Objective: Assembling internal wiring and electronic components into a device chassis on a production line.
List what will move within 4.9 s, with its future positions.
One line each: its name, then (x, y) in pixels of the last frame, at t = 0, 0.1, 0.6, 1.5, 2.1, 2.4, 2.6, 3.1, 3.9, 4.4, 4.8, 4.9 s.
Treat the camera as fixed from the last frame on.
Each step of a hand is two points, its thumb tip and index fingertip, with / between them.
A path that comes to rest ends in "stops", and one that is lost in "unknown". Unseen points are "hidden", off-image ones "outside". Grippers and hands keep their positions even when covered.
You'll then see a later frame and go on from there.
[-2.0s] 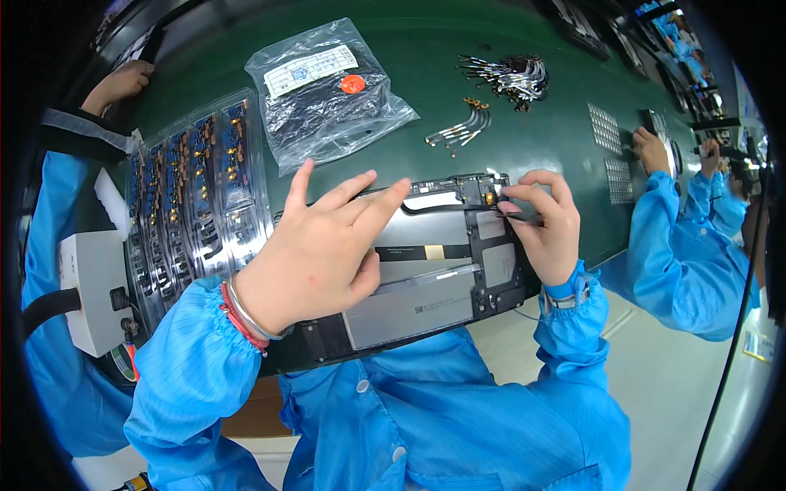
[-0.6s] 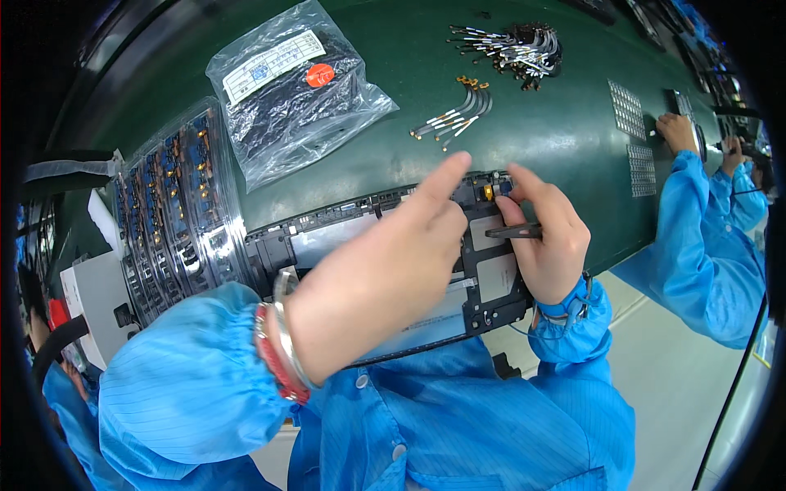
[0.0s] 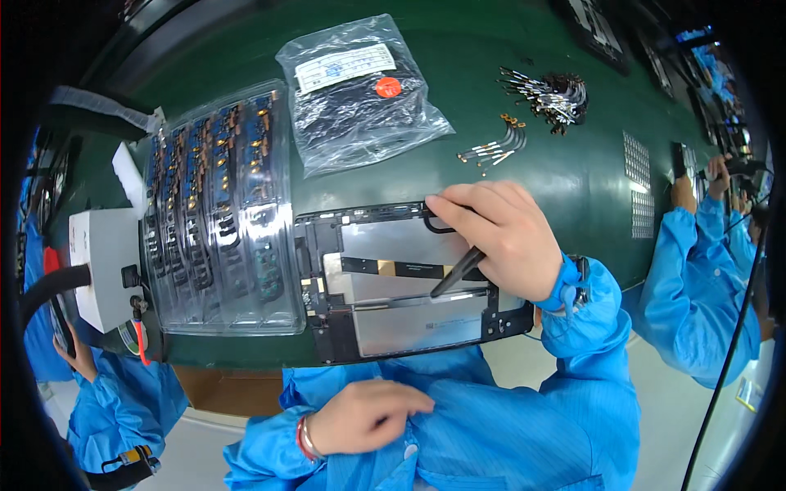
black tablet chassis: (411, 280) (408, 284) (416, 294) (589, 340) (479, 350) (462, 255) (430, 284) (421, 283) (416, 309) (271, 17) (260, 29) (258, 31)
black tweezers: (458, 271) (448, 268) (457, 252) hidden hidden hidden (470, 244) (453, 260) (584, 312) (512, 205) (480, 252) (474, 263)
left hand: (404, 417)/(425, 408) (401, 397)/(425, 380) (413, 365)/(432, 343) (498, 413)/(547, 427) (465, 410)/(518, 418) (501, 363)/(507, 335) (476, 349)/(483, 319) (393, 421)/(413, 395) (334, 387)/(309, 351) (157, 81)/(177, 67) (176, 63)/(188, 55) (176, 64)/(184, 60)
right hand: (472, 240)/(437, 203) (468, 237)/(430, 202) (466, 237)/(431, 214) (511, 236)/(501, 155) (611, 199)/(624, 121) (576, 210)/(554, 127) (491, 226)/(445, 186) (478, 238)/(440, 207) (543, 303)/(549, 259) (464, 193)/(452, 180) (438, 232)/(423, 227) (435, 242)/(420, 238)

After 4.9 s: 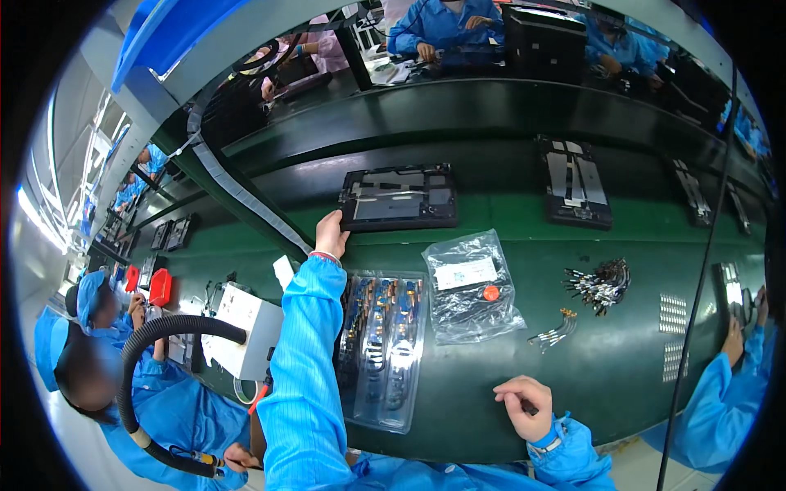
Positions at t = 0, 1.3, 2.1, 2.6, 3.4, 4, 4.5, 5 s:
black tablet chassis: (398, 198) (400, 236) stops
black tweezers: (527, 406) (593, 242) (597, 344) (593, 345) (583, 345) (580, 348) (569, 353) (567, 363)
small bunch of gold-tipped flex cables: (556, 330) (559, 330) (552, 335) (547, 343) (532, 361) stops
left hand: (336, 208)/(342, 206) (546, 371)/(557, 353) (564, 370)/(563, 333) (557, 382)/(556, 345) (540, 399)/(550, 361) (548, 391)/(550, 361) stops
right hand: (505, 391)/(496, 388) (594, 252)/(598, 243) (586, 348)/(587, 335) (585, 347)/(583, 336) (571, 348)/(571, 336) (572, 344)/(571, 339) (565, 352)/(559, 344) (566, 356)/(558, 345)

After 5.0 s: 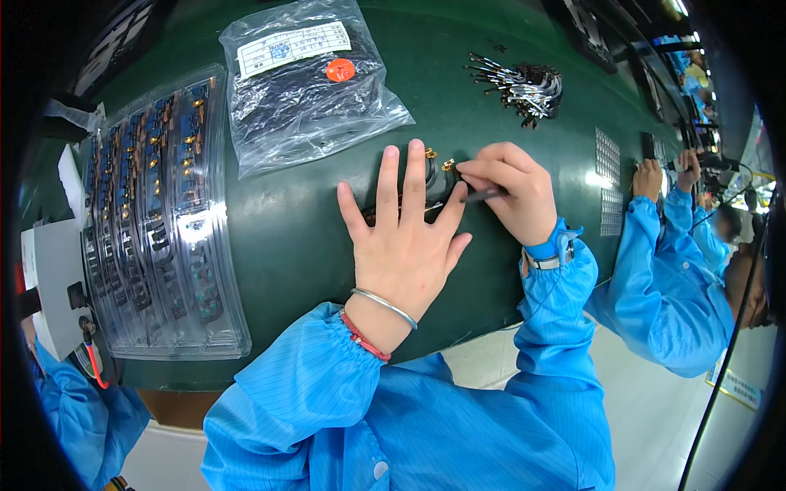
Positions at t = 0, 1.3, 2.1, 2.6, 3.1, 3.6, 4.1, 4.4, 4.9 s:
black tweezers: (481, 194) (514, 42) (510, 162) (507, 171) (502, 155) (492, 169) (497, 157) (506, 164) (480, 167)
small bunch of gold-tipped flex cables: (429, 189) (433, 190) (426, 189) (421, 188) (424, 188) (427, 186) (418, 196) (422, 195) (410, 187)
right hand: (477, 183)/(465, 164) (511, 47)/(513, 38) (484, 168)/(481, 158) (488, 179)/(486, 161) (482, 158)/(484, 147) (482, 170)/(482, 155) (482, 162)/(483, 150) (487, 163)/(488, 150) (466, 168)/(462, 150)

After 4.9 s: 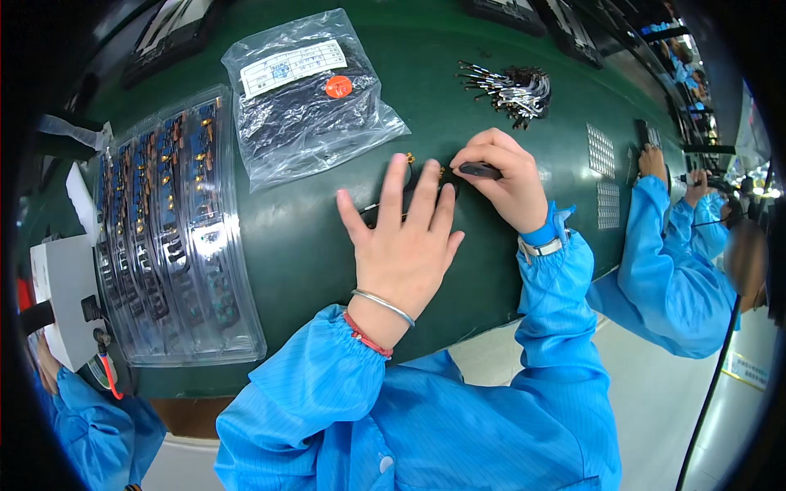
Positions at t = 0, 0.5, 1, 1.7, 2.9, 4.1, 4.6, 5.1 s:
black tweezers: (476, 171) (472, 170) (464, 179) (489, 167) (492, 50) (470, 148) (455, 164) (446, 164)
right hand: (463, 172)/(458, 155) (459, 173)/(453, 160) (454, 177)/(448, 164) (462, 170)/(457, 155) (492, 58)/(497, 52) (452, 153)/(452, 137) (441, 168)/(435, 152) (445, 167)/(433, 153)

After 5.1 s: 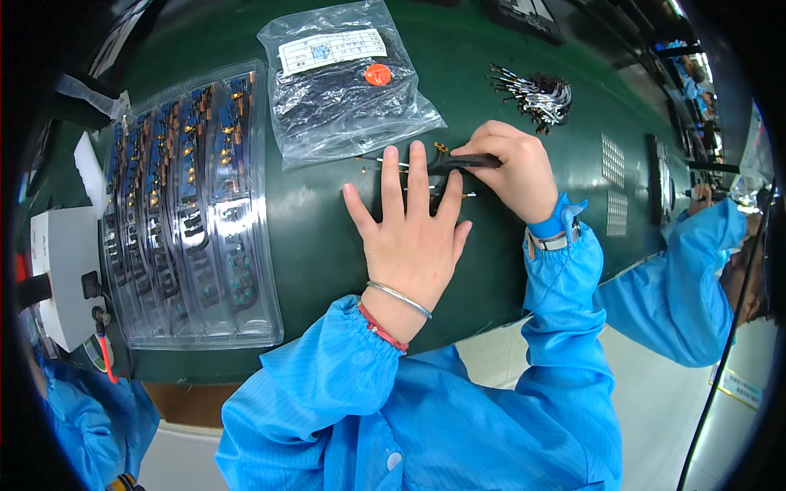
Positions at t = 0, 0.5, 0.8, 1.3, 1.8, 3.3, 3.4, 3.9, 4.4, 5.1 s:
black tweezers: (469, 161) (469, 164) (467, 164) (588, 98) (557, 82) (500, 169) (504, 170) (577, 95) (550, 87) (514, 59)
small bunch of gold-tipped flex cables: (430, 178) (433, 178) (432, 177) (445, 180) (442, 181) hidden (426, 160) (412, 165) stops
left hand: (455, 224)/(452, 179) (456, 223)/(454, 179) (457, 224)/(453, 180) (474, 233)/(491, 182) (466, 230)/(473, 180) unknown
right hand: (468, 164)/(458, 149) (466, 164)/(458, 148) (468, 166)/(461, 152) (577, 99)/(579, 86) (556, 84)/(556, 73) (499, 170)/(495, 159) (504, 172)/(497, 160) (571, 98)/(572, 87) (556, 91)/(550, 77) (514, 61)/(516, 55)

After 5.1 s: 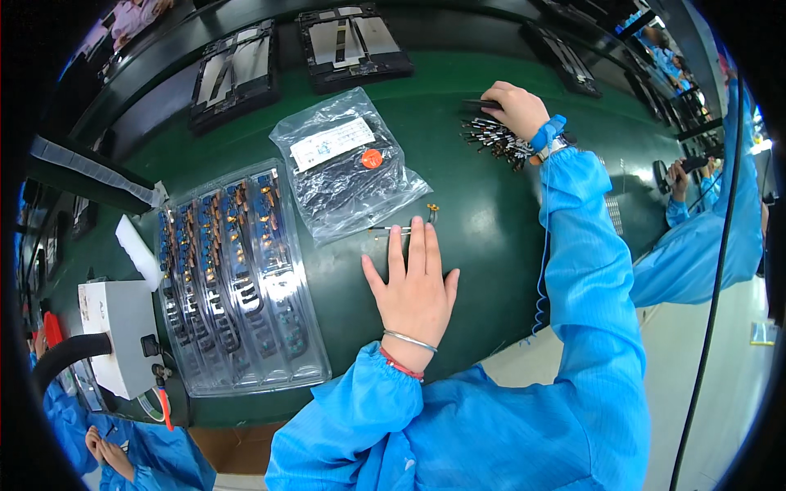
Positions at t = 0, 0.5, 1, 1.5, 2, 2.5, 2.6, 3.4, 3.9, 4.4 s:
black tweezers: (484, 104) (475, 206) (479, 211) (485, 203) (477, 202) (462, 213) (461, 213) (462, 214) (509, 107) (480, 99)
small bunch of gold-tipped flex cables: (414, 226) (418, 241) stops
left hand: (448, 271)/(424, 228) (454, 282)/(432, 239) (456, 276)/(438, 235) (457, 278)/(438, 234) (458, 277)/(437, 234) (463, 279)/(440, 236) unknown
right hand: (485, 106)/(485, 99) (469, 212)/(469, 204) (465, 213)/(466, 204) (473, 202)/(468, 191) (463, 208)/(460, 194) (447, 216)/(443, 207) (447, 217)/(442, 207) (447, 216)/(446, 206) (495, 113)/(501, 106) (481, 104)/(482, 96)

